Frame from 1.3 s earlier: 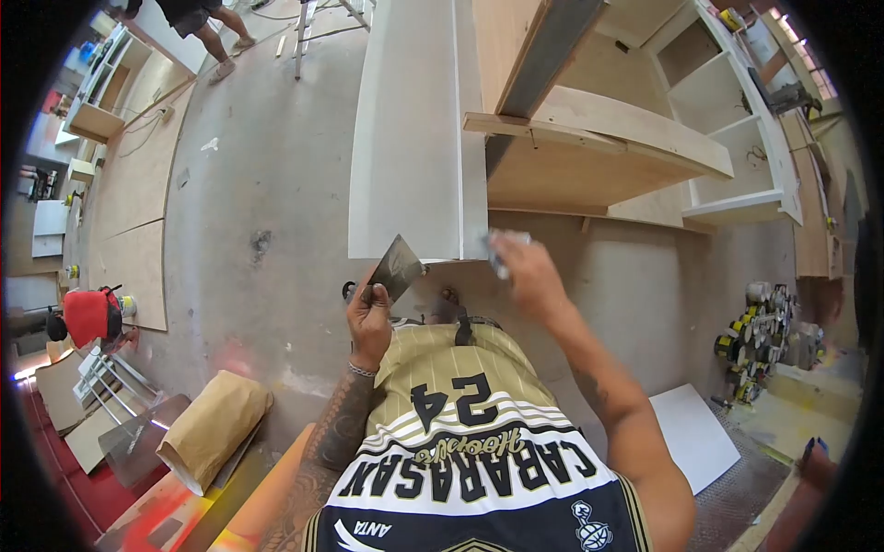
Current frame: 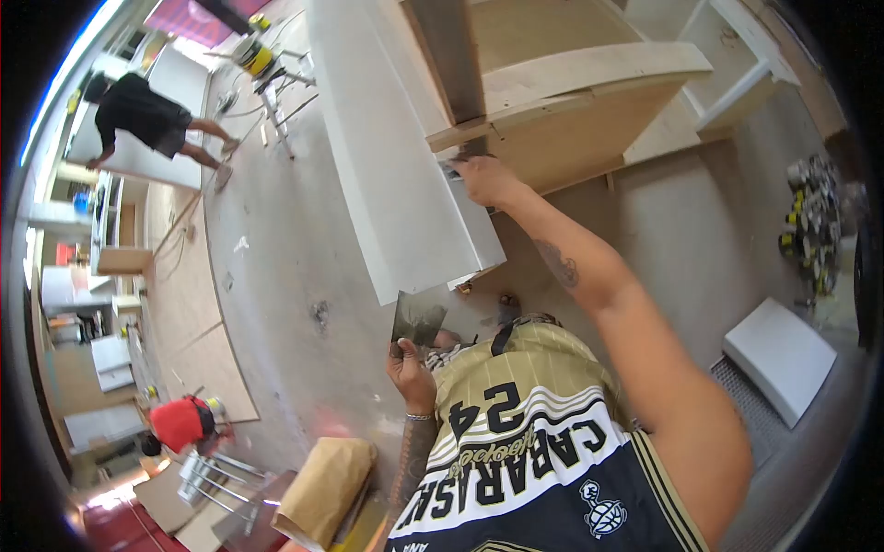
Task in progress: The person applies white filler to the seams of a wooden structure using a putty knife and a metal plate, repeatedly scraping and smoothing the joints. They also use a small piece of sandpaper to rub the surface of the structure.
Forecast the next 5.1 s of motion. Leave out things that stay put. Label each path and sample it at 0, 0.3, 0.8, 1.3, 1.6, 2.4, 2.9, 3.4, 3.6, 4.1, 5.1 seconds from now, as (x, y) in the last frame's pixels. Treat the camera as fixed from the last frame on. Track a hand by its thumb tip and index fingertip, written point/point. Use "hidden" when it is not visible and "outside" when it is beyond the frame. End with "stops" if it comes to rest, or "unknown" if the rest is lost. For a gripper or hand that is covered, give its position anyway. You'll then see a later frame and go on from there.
metal plate with white filler: (417, 320) (418, 312) (426, 327) (446, 321) (472, 320) (500, 355) (540, 340) (655, 239) (675, 227) (673, 228) (681, 221)
thin steel putty knife blade: hidden hidden hidden hidden hidden (466, 338) (538, 308) (613, 274) (684, 265) (672, 232) (680, 211)
small piece of sandpaper: (453, 167) (499, 251) (449, 157) (501, 266) (510, 285) (539, 347) (558, 333) (604, 292) hidden hidden hidden
left hand: (401, 340)/(413, 333) (398, 327)/(412, 323) (407, 343)/(423, 339) (423, 334)/(437, 325) (451, 317)/(465, 311) (477, 343)/(490, 335) (525, 320)/(528, 318) (610, 292)/(602, 273) (676, 301)/(691, 279) (665, 263)/(678, 234) (669, 262)/(682, 231)
right hand: (469, 176)/(456, 165) (510, 267)/(493, 259) (458, 163)/(454, 159) (511, 279)/(496, 272) (544, 333)/(526, 311) (566, 373)/(549, 356) (588, 343)/(569, 331) (658, 236)/(650, 232) (670, 229)/(670, 242) (694, 222)/(685, 220) (694, 217)/(681, 222)

